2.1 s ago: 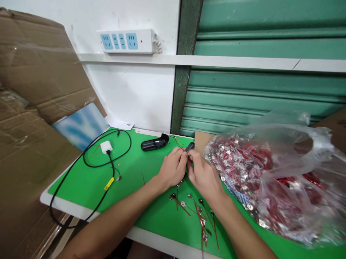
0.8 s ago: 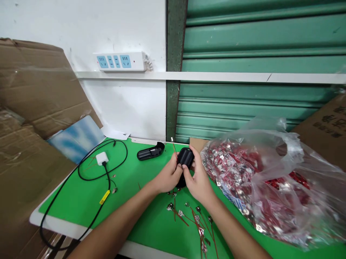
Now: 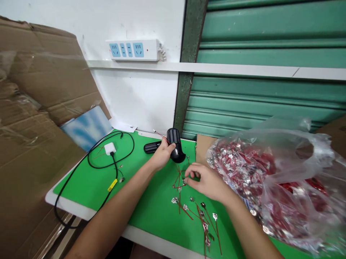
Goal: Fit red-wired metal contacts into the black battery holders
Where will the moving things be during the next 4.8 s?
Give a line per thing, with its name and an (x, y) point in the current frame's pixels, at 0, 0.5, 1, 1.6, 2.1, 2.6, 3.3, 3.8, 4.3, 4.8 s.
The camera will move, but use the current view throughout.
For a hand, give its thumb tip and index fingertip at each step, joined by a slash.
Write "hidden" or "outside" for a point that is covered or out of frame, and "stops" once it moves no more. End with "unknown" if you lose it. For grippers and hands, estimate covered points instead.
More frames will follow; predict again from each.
black battery holder: (175, 145) (173, 144) (177, 147) (174, 145) (179, 160) (181, 161) (185, 163) (185, 162) (186, 159) (187, 158)
red-wired metal contact: hidden hidden hidden hidden (202, 156) (203, 155) (189, 160) (187, 160) (189, 164) (188, 163)
left hand: (177, 143)/(174, 137) (174, 141)/(170, 137) (178, 145)/(176, 140) (174, 143)/(173, 137) (181, 160)/(187, 158) (182, 160)/(190, 157) (187, 159)/(185, 157) (186, 159)/(185, 157) (190, 160)/(188, 149) (192, 161)/(189, 148)
right hand: (188, 178)/(187, 180) (182, 182)/(182, 188) (193, 164)/(192, 163) (184, 172)/(182, 176) (203, 158)/(201, 161) (202, 152)/(207, 149) (194, 160)/(190, 161) (191, 161)/(188, 161) (194, 159)/(194, 144) (192, 161)/(194, 142)

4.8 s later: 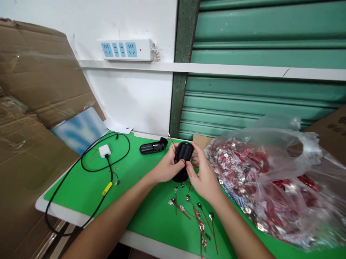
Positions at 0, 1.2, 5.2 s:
left hand: (188, 161)/(185, 148) (186, 159)/(182, 149) outside/(128, 244)

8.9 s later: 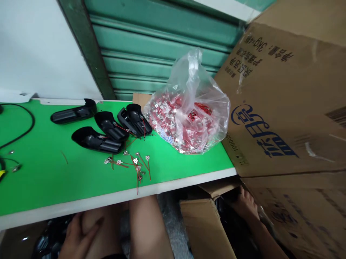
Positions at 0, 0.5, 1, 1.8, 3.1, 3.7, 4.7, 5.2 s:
bunch of black battery holders: hidden hidden hidden (236, 193) (235, 193) (247, 207) hidden hidden

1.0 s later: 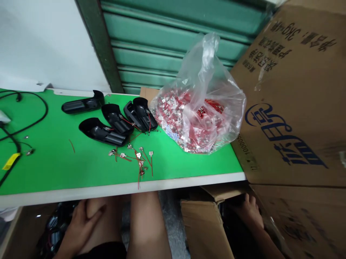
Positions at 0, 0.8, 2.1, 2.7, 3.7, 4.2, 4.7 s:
bunch of black battery holders: hidden (244, 199) (243, 199) (255, 216) hidden hidden (151, 93)
left hand: (103, 205)/(93, 195) (102, 206)/(91, 196) (103, 205)/(92, 195) (101, 207)/(92, 195) (99, 211)/(91, 194) (99, 211)/(95, 193) unknown

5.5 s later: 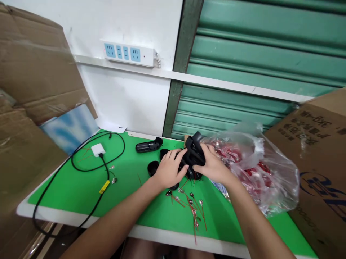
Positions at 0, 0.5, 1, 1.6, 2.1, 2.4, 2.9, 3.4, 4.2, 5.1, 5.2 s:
bunch of black battery holders: (168, 167) (171, 173) stops
bunch of black battery holders: (194, 150) (202, 143) (198, 157) stops
red-wired metal contact: hidden hidden hidden (184, 152) (180, 155) (179, 153) (179, 153) (179, 154) stops
left hand: (187, 165)/(186, 150) (178, 137)/(182, 138) (172, 138)/(179, 153) (174, 140)/(185, 150) (174, 140)/(182, 155) unknown
right hand: (195, 163)/(194, 144) (195, 146)/(202, 130) (184, 155)/(174, 143) (192, 153)/(190, 147) (190, 154)/(187, 154) (189, 153)/(187, 154) (189, 153)/(187, 154) (189, 153)/(187, 154) stops

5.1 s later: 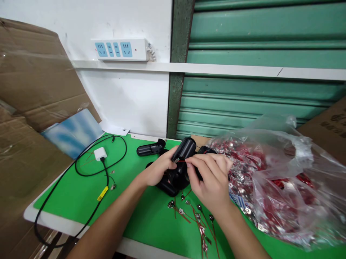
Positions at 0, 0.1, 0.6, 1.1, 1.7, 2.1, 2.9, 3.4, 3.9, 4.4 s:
black battery holder: (181, 162) (181, 162) (182, 162) (181, 157) (185, 158) (185, 157) (178, 152) (183, 156) (182, 156) (187, 161)
red-wired metal contact: (179, 162) (179, 162) (182, 162) (180, 155) (181, 155) (181, 155) (177, 155) (181, 160) (184, 164) (186, 168)
left hand: (176, 166)/(192, 151) (177, 168)/(192, 154) (183, 160)/(192, 155) (178, 157)/(187, 143) (180, 159)/(188, 144) (180, 158)/(187, 143) (174, 152)/(180, 139) (179, 161)/(189, 144) (186, 156)/(188, 145) (186, 163)/(191, 145)
right hand: (191, 162)/(187, 162) (191, 161)/(187, 161) (189, 160)/(185, 161) (208, 152)/(216, 145) (198, 154)/(198, 156) (195, 158)/(200, 154) (190, 166)/(190, 173) (208, 149)/(209, 150) (197, 152)/(199, 151) (196, 157)/(198, 156)

